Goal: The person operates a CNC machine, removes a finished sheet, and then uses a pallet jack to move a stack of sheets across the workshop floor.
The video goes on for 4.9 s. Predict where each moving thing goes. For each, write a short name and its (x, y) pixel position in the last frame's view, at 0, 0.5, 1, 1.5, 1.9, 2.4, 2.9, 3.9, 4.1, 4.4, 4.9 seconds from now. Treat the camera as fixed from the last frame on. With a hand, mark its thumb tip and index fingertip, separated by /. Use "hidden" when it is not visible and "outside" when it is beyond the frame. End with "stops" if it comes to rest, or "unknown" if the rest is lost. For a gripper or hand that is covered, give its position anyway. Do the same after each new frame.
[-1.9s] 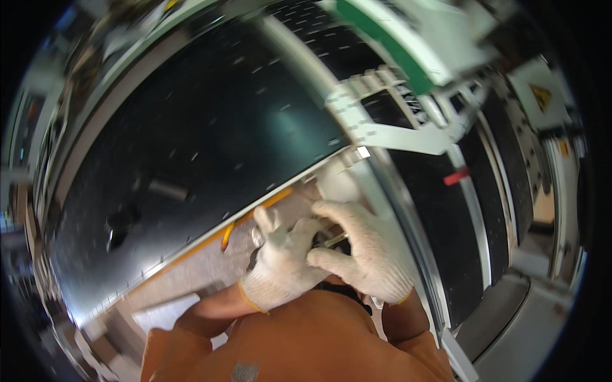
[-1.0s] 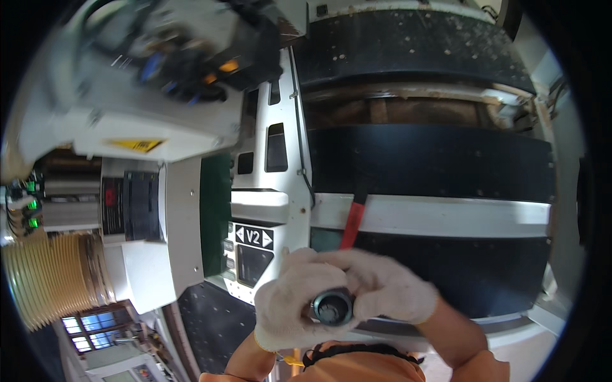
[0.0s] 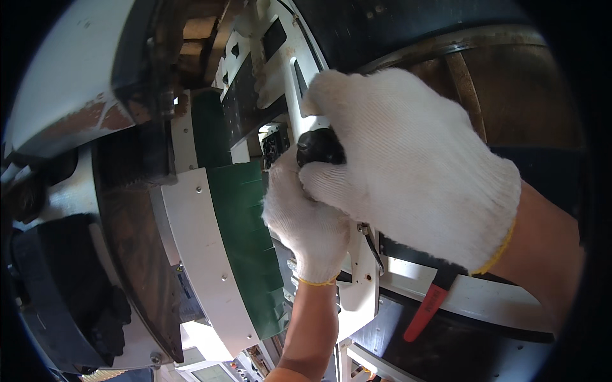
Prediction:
black collet nut with router bit: (319, 149) (211, 98) (200, 91) (192, 101) (193, 94) hidden hidden hidden hidden hidden hidden
left hand: (330, 166)/(300, 151) (260, 117)/(249, 94) (235, 109)/(222, 86) (234, 120)/(229, 94) (210, 128)/(219, 100) (226, 136)/(226, 110) (241, 125)/(224, 103) (261, 125)/(219, 111) (260, 123)/(222, 108) (259, 127)/(227, 111) (259, 125)/(237, 108)
right hand: (323, 166)/(315, 119) (277, 76)/(276, 49) (261, 87)/(261, 58) (259, 99)/(258, 64) (250, 93)/(252, 53) (229, 99)/(236, 52) (224, 112)/(223, 56) (242, 120)/(222, 62) (253, 117)/(241, 47) (246, 115)/(225, 63) (260, 114)/(246, 45)

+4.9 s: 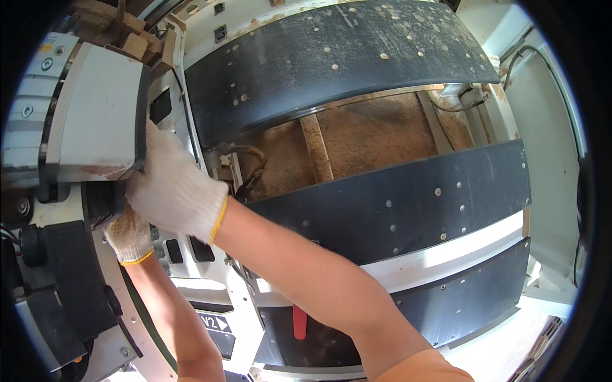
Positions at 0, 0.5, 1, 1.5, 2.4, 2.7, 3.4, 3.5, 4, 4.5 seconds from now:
yellow air blow gun: hidden hidden hidden outside outside (349, 291) (457, 217) (474, 218) (392, 304) (331, 367)
left hand: (134, 186)/(116, 169) (137, 181)/(135, 167) outside outside outside (338, 365)/(328, 363) (362, 358)/(352, 356) (363, 365)/(353, 363) outside/(332, 380) outside
right hand: (138, 173)/(133, 116) (178, 174)/(178, 122) outside outside/(315, 374) outside (348, 308)/(338, 282) (432, 229)/(437, 213) (446, 227)/(451, 210) (368, 278)/(367, 267) (334, 328)/(328, 319)

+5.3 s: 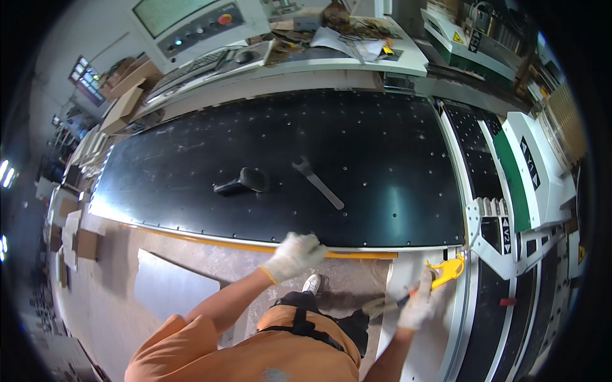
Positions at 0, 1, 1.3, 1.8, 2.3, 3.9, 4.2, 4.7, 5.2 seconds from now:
red-handled collet wrench: (509, 302) (509, 302) (509, 302) (509, 302) (509, 302) (509, 302) (509, 302) (551, 256) (561, 244)
gray open-end wrench: (319, 183) (442, 257) (473, 278) (552, 307) (557, 271) (562, 266) (564, 279) hidden hidden
yellow air blow gun: (446, 272) (344, 253) stops
left hand: (324, 252)/(314, 254) (345, 170)/(338, 176) (501, 262)/(489, 257) (542, 260)/(537, 263) (558, 246)/(561, 245) (563, 239)/(562, 234) (509, 304)/(513, 291) (549, 260)/(543, 260) (560, 240)/(559, 243)
right hand: (425, 275)/(429, 268) (390, 279)/(412, 264) (471, 307)/(468, 296) (536, 323)/(539, 318) (544, 288)/(549, 284) (559, 279)/(562, 277) (566, 283)/(563, 285) unknown

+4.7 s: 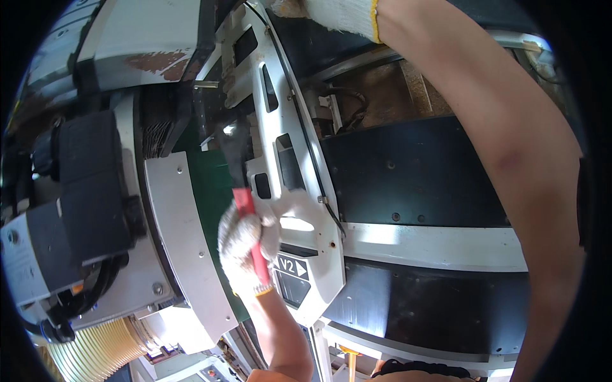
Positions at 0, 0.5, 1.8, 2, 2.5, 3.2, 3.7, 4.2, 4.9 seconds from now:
red-handled collet wrench: (243, 197) (198, 164) hidden hidden hidden hidden (322, 372) (279, 373) (210, 335)
left hand: (249, 221)/(268, 217) (197, 186)/(206, 175) (209, 165)/(198, 171) (203, 148)/(200, 151) (177, 146)/(188, 125) (260, 124)/(242, 114) (339, 374)/(349, 356) outside outside
right hand: outside outside outside outside (305, 11)/outside outside (356, 364)/(370, 353) (296, 374)/(301, 371) (246, 342)/(239, 334)

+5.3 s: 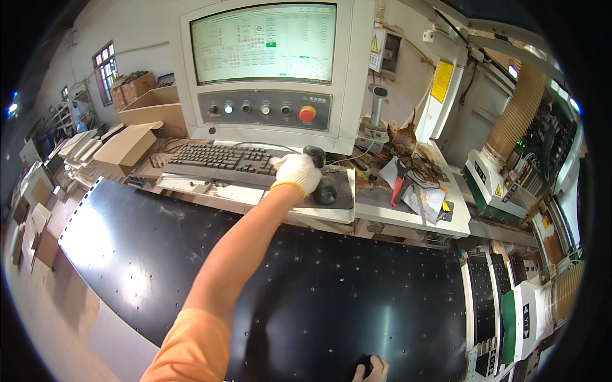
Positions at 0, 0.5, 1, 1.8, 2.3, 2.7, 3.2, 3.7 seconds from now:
black barcode scanner: (311, 158) (285, 215) hidden hidden hidden hidden hidden hidden
gray sheet panel: (138, 362) (138, 362) (138, 362) (138, 362) (144, 377) outside outside hidden
left hand: (318, 175)/(299, 174) (258, 381)/outside outside outside outside outside outside unknown
right hand: (362, 365)/(373, 356) (362, 374)/(356, 368) (384, 369)/(373, 374) (216, 378)/(223, 375) (197, 356)/(204, 358) (185, 374)/(196, 375) unknown

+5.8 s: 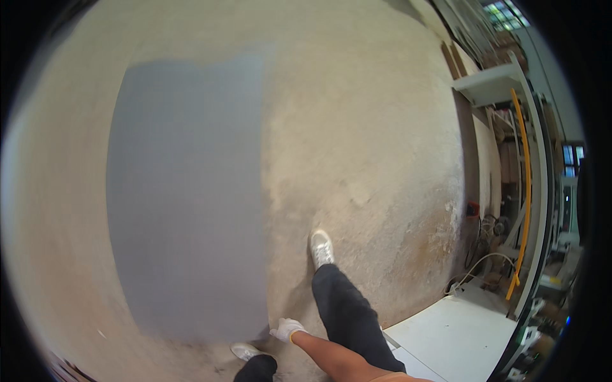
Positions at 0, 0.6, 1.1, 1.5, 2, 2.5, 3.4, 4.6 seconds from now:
gray sheet panel: (189, 196) (164, 102) (164, 102) hidden hidden hidden hidden hidden
left hand: outside (197, 262)/(186, 261) outside outside outside unknown
right hand: (270, 328)/(280, 322) (401, 96)/(399, 96) (391, 20)/(392, 32) outside outside outside outside unknown

